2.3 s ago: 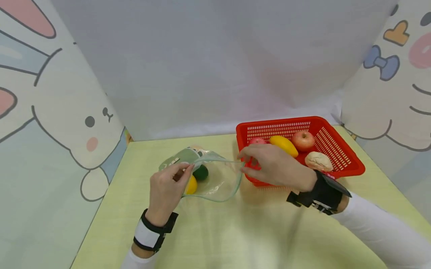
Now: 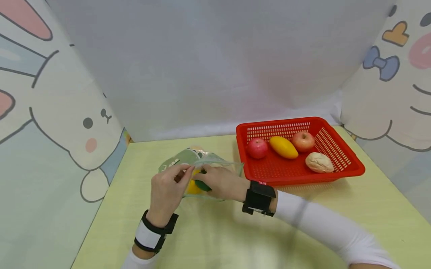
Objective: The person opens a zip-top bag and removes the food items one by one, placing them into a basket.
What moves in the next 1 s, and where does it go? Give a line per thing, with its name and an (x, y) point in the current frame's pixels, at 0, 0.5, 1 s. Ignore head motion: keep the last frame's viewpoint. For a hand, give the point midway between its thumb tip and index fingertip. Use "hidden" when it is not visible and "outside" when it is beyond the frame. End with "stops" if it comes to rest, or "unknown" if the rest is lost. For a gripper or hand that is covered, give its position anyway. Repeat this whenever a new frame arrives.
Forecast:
dark green lime: (203, 184) (233, 183) hidden
right hand: (202, 186) (231, 187) unknown

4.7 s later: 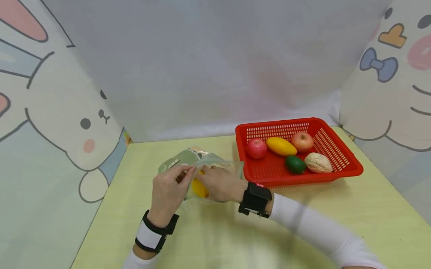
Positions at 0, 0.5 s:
yellow lemon: (200, 186) (235, 176)
right hand: (202, 186) (236, 179)

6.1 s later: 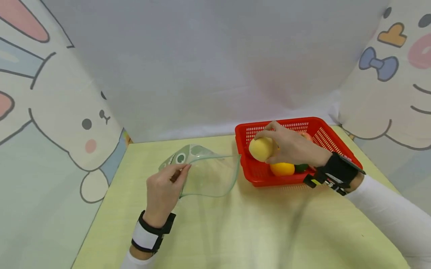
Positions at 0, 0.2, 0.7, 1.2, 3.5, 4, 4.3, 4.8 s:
clear zip-top bag with green print: (202, 170) (202, 169) (202, 169) (202, 169) (192, 164) (193, 164) (198, 152) (203, 153)
pale yellow peach: (261, 149) (261, 159) (259, 162) hidden (259, 164) stops
left hand: (191, 168) (192, 169) (192, 169) (192, 169) (212, 181) (214, 181) (211, 181) (194, 172)
right hand: (263, 153) (263, 161) (261, 163) (240, 164) unknown

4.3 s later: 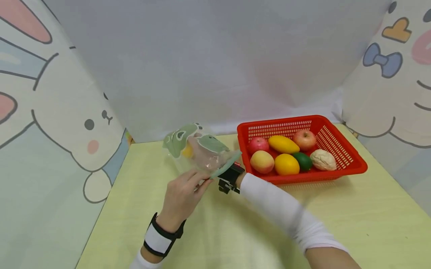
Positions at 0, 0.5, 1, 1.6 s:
clear zip-top bag with green print: (200, 151) (205, 152) (210, 155) hidden
yellow lemon: hidden (202, 171) (231, 192) hidden
left hand: (213, 180) (197, 172) (199, 174) unknown

